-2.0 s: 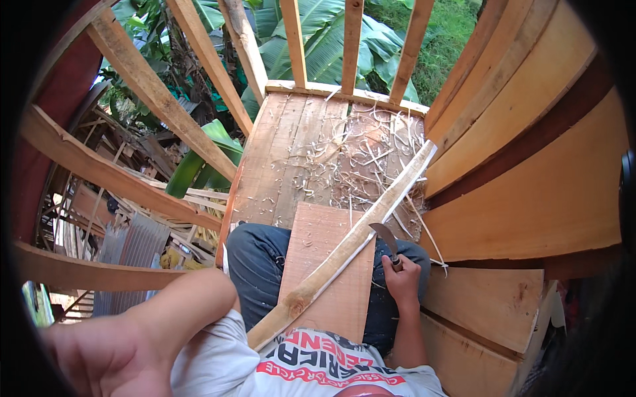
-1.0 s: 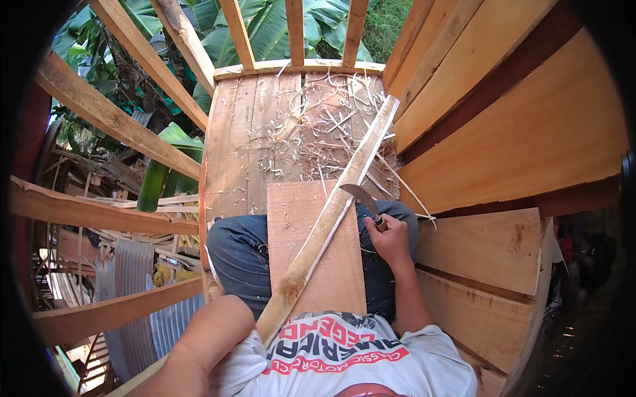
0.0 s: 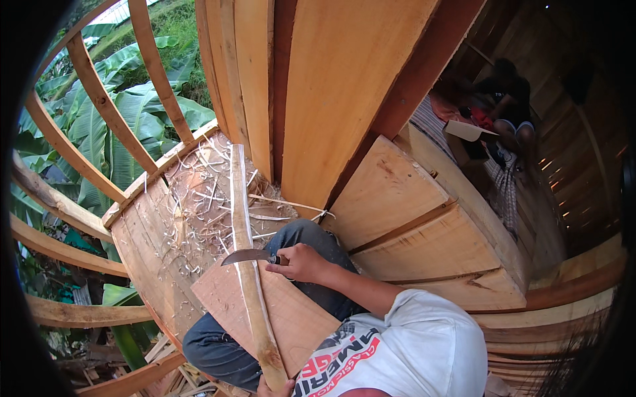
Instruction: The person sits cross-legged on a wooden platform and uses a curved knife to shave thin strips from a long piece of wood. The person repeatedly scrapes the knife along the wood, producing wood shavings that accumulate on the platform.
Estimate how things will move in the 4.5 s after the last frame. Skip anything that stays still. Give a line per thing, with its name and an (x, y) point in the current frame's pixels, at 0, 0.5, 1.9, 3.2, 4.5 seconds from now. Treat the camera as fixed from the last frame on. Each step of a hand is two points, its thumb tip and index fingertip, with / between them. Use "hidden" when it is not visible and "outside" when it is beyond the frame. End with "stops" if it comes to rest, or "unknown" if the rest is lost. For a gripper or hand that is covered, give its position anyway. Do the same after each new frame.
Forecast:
long wooden stick: (247, 266) (248, 270) (246, 292) (250, 292) (230, 291)
curved knife: (256, 256) (257, 263) (259, 312) (251, 252) (262, 319)
left hand: (288, 379)/(270, 369) (290, 387)/(275, 375) (294, 392)/(281, 387) (299, 394)/(284, 389) (301, 392)/(291, 386)
right hand: (268, 267)/(288, 265) (268, 273)/(288, 269) (265, 314)/(289, 296) (260, 259)/(291, 253) (276, 322)/(297, 308)

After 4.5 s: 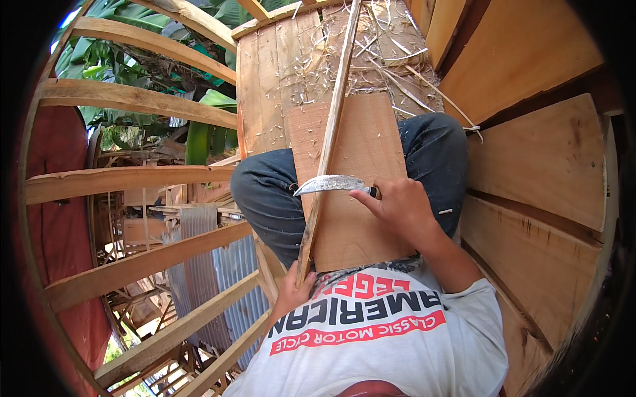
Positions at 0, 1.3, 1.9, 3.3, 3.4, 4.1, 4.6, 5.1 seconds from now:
long wooden stick: (330, 139) (337, 130) (327, 115) (317, 114) (317, 115) (333, 128) (339, 129) (341, 130)
curved knife: (341, 184) (366, 84) (380, 134) (382, 140) (382, 140) (326, 168) (338, 133) (353, 130)
left hand: (312, 275)/(310, 263) (316, 263)/(317, 257) (308, 251)/(312, 255) (298, 246)/(304, 250) (299, 247)/(305, 250) (310, 264)/(317, 271) stops
right hand: (352, 195)/(382, 198) (371, 95)/(405, 108) (386, 145)/(414, 171) (388, 153)/(414, 170) (390, 153)/(416, 171) (333, 175)/(369, 176) (342, 139)/(380, 141) (355, 135)/(394, 146)

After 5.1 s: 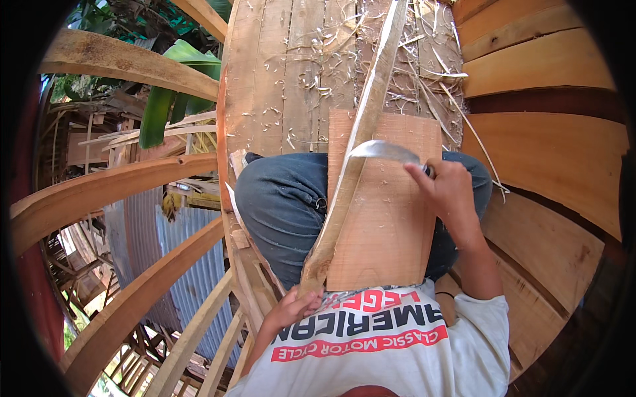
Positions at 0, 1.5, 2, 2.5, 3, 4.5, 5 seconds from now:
long wooden stick: (363, 136) (348, 143) (344, 148) (351, 150) (340, 149) (367, 157) (358, 154)
curved knife: (395, 153) (344, 214) (348, 187) (423, 94) (350, 171) (446, 76) (366, 197)
left hand: (314, 292)/(322, 294) (307, 290)/(320, 290) (312, 283)/(321, 290) (311, 290)/(320, 292) (312, 287)/(322, 287) (325, 290)/(321, 286) (325, 289)/(319, 281)
right hand: (404, 165)/(432, 182) (355, 226)/(391, 221) (357, 196)/(397, 188) (430, 110)/(457, 139) (362, 182)/(401, 181) (451, 96)/(465, 123) (379, 209)/(413, 205)

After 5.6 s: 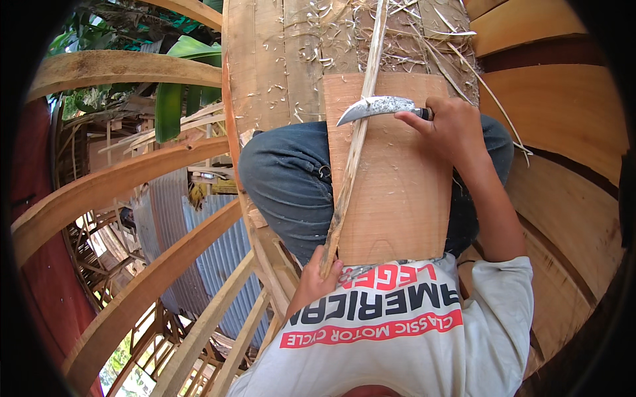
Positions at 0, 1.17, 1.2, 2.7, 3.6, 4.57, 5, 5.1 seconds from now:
long wooden stick: (362, 124) (376, 113) (384, 114) (407, 101) (395, 108) (385, 97) (393, 91) (399, 92)
curved knife: (385, 105) (455, 42) (464, 43) (394, 174) (435, 82) (391, 119) (464, 56) (469, 65)
right hand: (398, 114)/(438, 118) (464, 53)/(487, 84) (472, 56)/(491, 87) (421, 185)/(437, 185) (462, 104)/(472, 103) (409, 124)/(444, 131) (466, 79)/(483, 105) (467, 93)/(482, 115)

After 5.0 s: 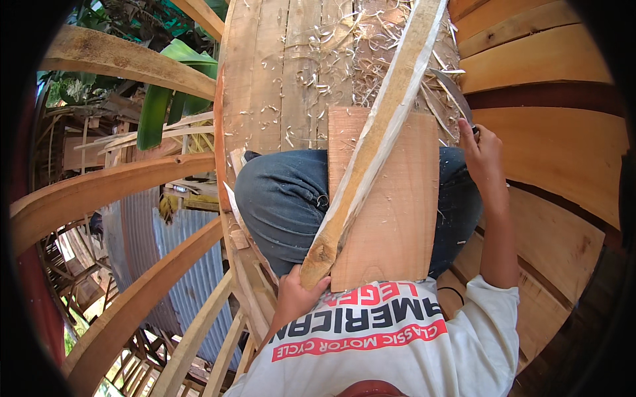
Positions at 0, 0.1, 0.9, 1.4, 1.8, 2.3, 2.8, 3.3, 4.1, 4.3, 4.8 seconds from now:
long wooden stick: (385, 124) (390, 125) (352, 129) (355, 132) (360, 125) (370, 119) (362, 124) (372, 114) (376, 118) (387, 122) (372, 127)
curved knife: (457, 97) (460, 106) (371, 178) (354, 179) (376, 134) (426, 106) (386, 96) (435, 59) (444, 29) (450, 32) (397, 95)
right hand: (457, 120)/(468, 142) (455, 132)/(466, 151) (391, 194)/(407, 199) (373, 190)/(401, 196) (393, 146)/(422, 155) (438, 126)/(456, 147) (396, 109)/(430, 123) (440, 75)/(455, 101) (449, 39)/(468, 66) (454, 48)/(467, 79) (408, 101)/(436, 118)

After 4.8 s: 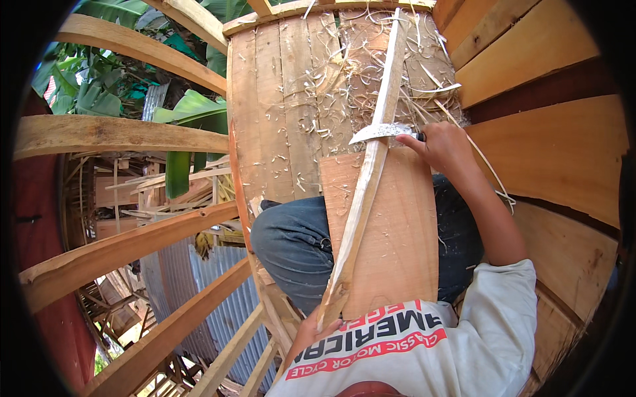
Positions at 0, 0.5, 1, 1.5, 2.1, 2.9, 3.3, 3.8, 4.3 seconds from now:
long wooden stick: (374, 164) (382, 155) (365, 156) (374, 165) (375, 150) (380, 145) (373, 155) (383, 143) (370, 146)
curved knife: (390, 130) (438, 64) (421, 85) (417, 111) (384, 212) (451, 83) (379, 167) (488, 52) (383, 155)
left hand: (341, 320)/(334, 299) (341, 322)/(333, 303) (329, 318)/(314, 297) (342, 325)/(316, 317) (347, 315)/(329, 306) (351, 310)/(333, 304) stops
right hand: (400, 136)/(434, 145) (441, 77)/(459, 103) (432, 98)/(442, 117) (426, 126)/(440, 141) (396, 223)/(428, 221) (447, 106)/(473, 128) (389, 179)/(432, 177) (481, 74)/(504, 108) (395, 165)/(435, 165)

